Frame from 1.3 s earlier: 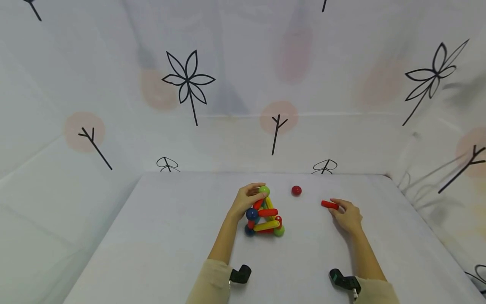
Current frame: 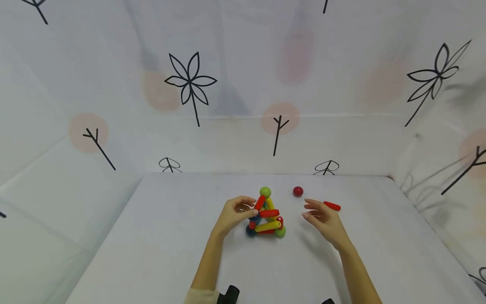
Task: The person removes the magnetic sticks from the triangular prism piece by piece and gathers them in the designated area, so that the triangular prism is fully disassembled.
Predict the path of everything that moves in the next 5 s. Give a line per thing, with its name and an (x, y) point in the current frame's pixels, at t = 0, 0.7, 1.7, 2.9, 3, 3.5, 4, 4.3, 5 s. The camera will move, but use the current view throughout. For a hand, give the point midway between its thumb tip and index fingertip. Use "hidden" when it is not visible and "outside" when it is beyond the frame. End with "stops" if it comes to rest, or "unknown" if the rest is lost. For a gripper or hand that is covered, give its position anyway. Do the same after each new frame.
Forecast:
short red magnetic stick: (270, 214) (270, 213) (270, 214) (269, 217) (269, 216) (269, 212) (274, 211) (291, 207) (334, 218)
right hand: (312, 209) (283, 216) (272, 216) (274, 218) (274, 217) (274, 214) (278, 211) (296, 209) (341, 218)

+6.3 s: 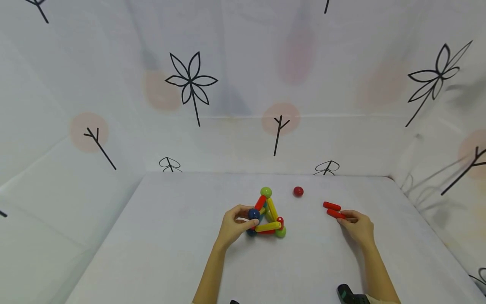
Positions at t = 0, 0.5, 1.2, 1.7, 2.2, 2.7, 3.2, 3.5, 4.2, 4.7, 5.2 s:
left hand: (262, 216) (262, 216) (263, 216) (262, 216) (262, 218) (262, 228) stops
right hand: (349, 217) (349, 212) (340, 209) (341, 208) (344, 209) (325, 212) (289, 221) (283, 224) (279, 227) (280, 227) (285, 227)

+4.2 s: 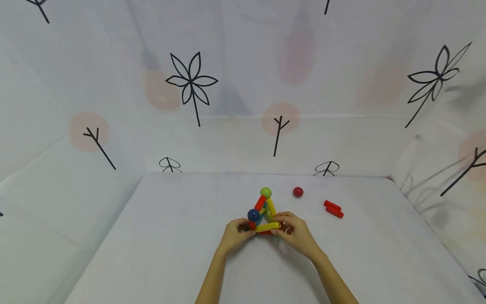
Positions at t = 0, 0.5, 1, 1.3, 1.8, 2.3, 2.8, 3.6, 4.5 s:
short red magnetic stick: (283, 224) (283, 225) (284, 224) (286, 225) (292, 226) (295, 229) (295, 231) (295, 230) (317, 225)
right hand: (279, 227) (280, 227) (285, 227) (289, 227) (296, 226) (297, 231) (296, 232) (300, 232) (324, 227)

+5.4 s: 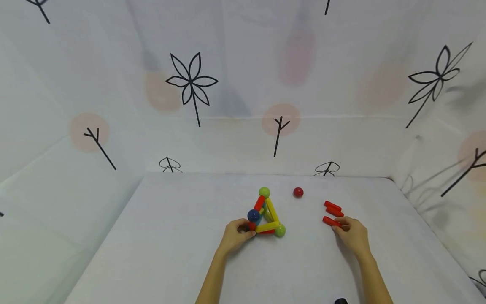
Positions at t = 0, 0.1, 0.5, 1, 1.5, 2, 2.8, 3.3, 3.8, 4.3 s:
right hand: (343, 226) (343, 225) (345, 220) (346, 217) (349, 217) (327, 217) (291, 222) (277, 229) (277, 231) (275, 237)

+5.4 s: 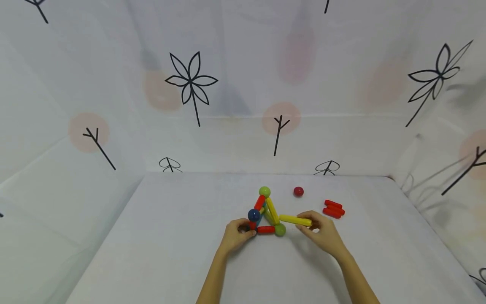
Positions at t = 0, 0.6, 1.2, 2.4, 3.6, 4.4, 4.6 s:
long yellow magnetic stick: (295, 220) (347, 208) (362, 210) stops
right hand: (305, 224) (358, 211) (376, 211) (362, 209) (286, 227) stops

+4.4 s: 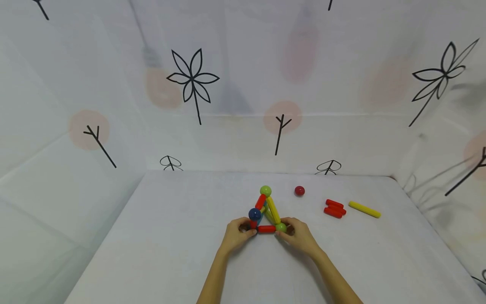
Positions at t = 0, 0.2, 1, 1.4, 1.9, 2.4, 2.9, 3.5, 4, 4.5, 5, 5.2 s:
left hand: (262, 229) (262, 229) (261, 229) (262, 229) (261, 228) (262, 228) (264, 229) (264, 228) (263, 227) (263, 227) (264, 211) (268, 205)
right hand: (286, 229) (286, 229) (285, 229) (286, 229) (287, 230) (285, 230) (282, 232) (281, 231) (282, 233) (282, 233) (283, 229) (284, 213)

